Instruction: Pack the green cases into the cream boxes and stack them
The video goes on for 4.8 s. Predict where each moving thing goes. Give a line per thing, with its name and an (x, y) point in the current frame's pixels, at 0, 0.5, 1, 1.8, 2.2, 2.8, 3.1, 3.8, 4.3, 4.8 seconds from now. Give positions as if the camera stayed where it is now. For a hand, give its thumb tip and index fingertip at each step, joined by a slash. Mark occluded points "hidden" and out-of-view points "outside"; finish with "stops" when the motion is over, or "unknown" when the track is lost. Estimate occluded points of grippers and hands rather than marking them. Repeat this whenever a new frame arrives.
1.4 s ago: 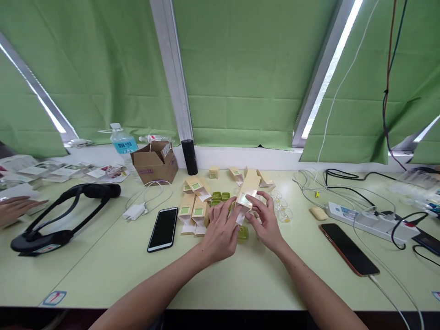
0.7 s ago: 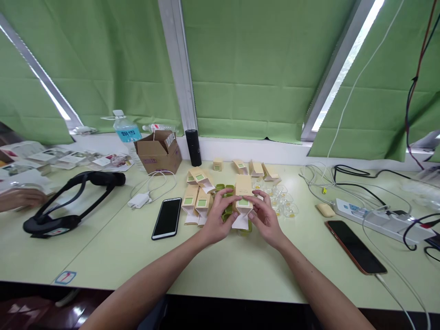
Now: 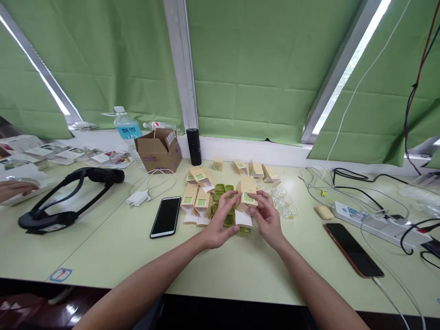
cream box with green label: (246, 194) (243, 194) (242, 195) (243, 195) (243, 194) (243, 194) (243, 195) (242, 190) (233, 192) (227, 191)
left hand: (240, 228)/(242, 195) (237, 216)/(236, 196) (235, 214)/(233, 198) (237, 214)/(235, 199) (237, 211)/(235, 200) (237, 210)/(235, 200) (236, 210)/(234, 201) (239, 216)/(234, 203) (232, 205)/(224, 197) (231, 202)/(217, 186)
right hand: (251, 208)/(249, 197) (249, 215)/(243, 199) (243, 220)/(240, 202) (245, 217)/(242, 201) (246, 215)/(242, 201) (246, 215)/(241, 203) (245, 216)/(240, 203) (244, 219)/(237, 205) (243, 223)/(240, 202) (246, 228)/(244, 216)

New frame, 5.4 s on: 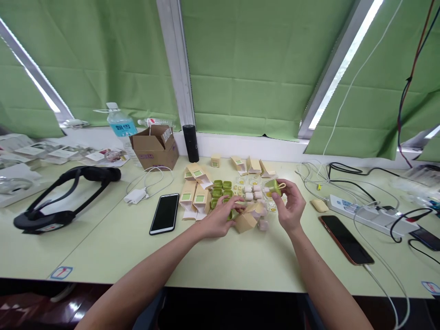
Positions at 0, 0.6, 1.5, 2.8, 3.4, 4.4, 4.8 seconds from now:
green case with clear base: (271, 189) (265, 192) (249, 211) (244, 218) hidden hidden hidden
left hand: (232, 221)/(246, 202) (244, 223)/(245, 213) (233, 215)/(243, 205) (230, 216)/(242, 199) (240, 217)/(238, 203) (237, 222)/(240, 220) (235, 222)/(240, 224)
right hand: (273, 192)/(277, 182) (268, 200)/(272, 186) (250, 220)/(249, 204) (249, 211)/(245, 213) (247, 215)/(246, 202) (250, 220)/(252, 223) (252, 219)/(255, 227)

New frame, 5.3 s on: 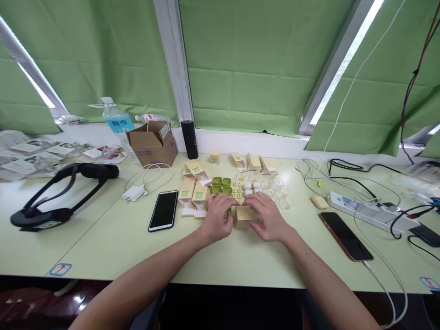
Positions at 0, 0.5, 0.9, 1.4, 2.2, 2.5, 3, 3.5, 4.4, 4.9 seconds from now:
cream box with green label: (244, 216) (244, 220) (247, 215) (250, 216) (216, 159) stops
left hand: (229, 215)/(238, 209) (230, 222)/(242, 203) (240, 226)/(243, 206) (243, 225)/(256, 206) (213, 164)/(216, 156) (215, 167)/(216, 158) (217, 167)/(217, 162) (216, 170)/(221, 160) (223, 168)/(226, 156) (224, 212)/(224, 207)
right hand: (246, 222)/(243, 210) (260, 220)/(244, 211) (258, 224)/(246, 207) (266, 206)/(262, 194) (267, 203)/(264, 194) (265, 205)/(262, 196) (260, 208)/(257, 200) (258, 210)/(253, 202) (256, 212)/(250, 207) (248, 209)/(248, 214)

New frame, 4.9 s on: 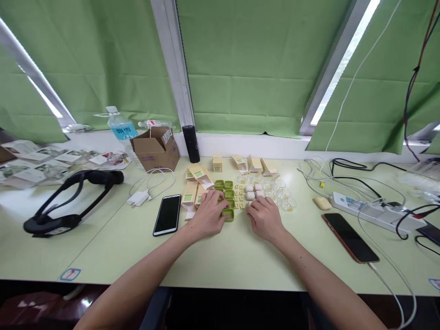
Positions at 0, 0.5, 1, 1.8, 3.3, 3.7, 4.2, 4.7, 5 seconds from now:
green square case lid: (228, 215) (229, 216) (230, 203) (225, 186) (242, 205) (243, 207) (238, 199) (241, 203) (240, 205)
left hand: (227, 215)/(227, 210) (224, 220)/(226, 222) (225, 208)/(227, 208) (222, 188)/(224, 177) (241, 204)/(246, 197) (243, 207)/(247, 199) (236, 199)/(234, 195) (239, 201)/(237, 201) (239, 200)/(236, 203)
right hand: (250, 211)/(250, 216) (246, 213)/(244, 216) (247, 213)/(242, 215) (254, 202)/(245, 200) (248, 205)/(242, 207) (246, 206)/(242, 210) (246, 208)/(248, 195) (245, 207)/(244, 195) (244, 208)/(243, 196)

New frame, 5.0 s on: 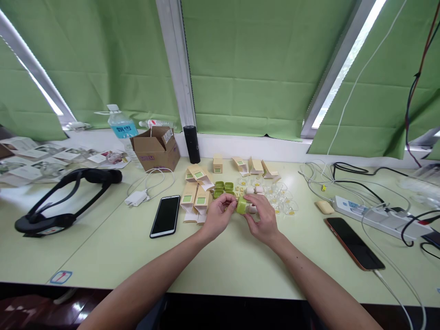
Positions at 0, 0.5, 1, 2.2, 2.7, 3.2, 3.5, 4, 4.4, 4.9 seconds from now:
green square case lid: (241, 206) (245, 201) (241, 204) (243, 205) (243, 205) (243, 205) (241, 205) (227, 190) (228, 191) (231, 194)
small pale yellow loop: (236, 203) (239, 199) hidden hidden hidden hidden hidden hidden hidden (225, 194)
small white cylindrical insert: hidden hidden hidden hidden hidden hidden hidden (265, 227) (265, 228) (251, 201)
left hand: (239, 201)/(236, 204) (238, 203)/(238, 194) (237, 202)/(243, 199) (237, 205)/(245, 200) (238, 207)/(246, 198) (238, 207)/(246, 199) (236, 206)/(242, 197) (223, 192)/(223, 187) (225, 194)/(226, 188) (229, 196)/(229, 190)
right hand: (245, 211)/(244, 198) (248, 209)/(247, 194) (245, 210)/(243, 202) (246, 212)/(239, 208) (249, 211)/(239, 208) (248, 212)/(239, 206) (245, 212)/(240, 202) (261, 201)/(257, 200) (270, 227)/(267, 225) (251, 204)/(251, 198)

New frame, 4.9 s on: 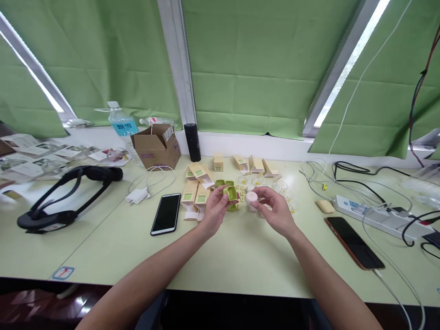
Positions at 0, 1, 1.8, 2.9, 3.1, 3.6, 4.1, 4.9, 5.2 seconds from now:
green square case lid: (231, 192) (236, 200) (240, 202) (237, 201) stops
small pale yellow loop: (225, 192) (230, 199) (232, 203) hidden hidden hidden hidden hidden (235, 204)
small white cylindrical insert: (252, 200) (245, 203) (247, 203) (242, 206) stops
left hand: (229, 195)/(229, 188) (242, 205)/(237, 195) (244, 210)/(241, 193) (243, 205)/(246, 195) (245, 207)/(246, 195) (245, 207)/(246, 197) (238, 209)/(242, 198) (239, 209)/(241, 196) (248, 211)/(245, 196)
right hand: (251, 203)/(251, 197) (245, 202)/(244, 201) (246, 201)/(244, 202) (245, 209)/(239, 200) stops

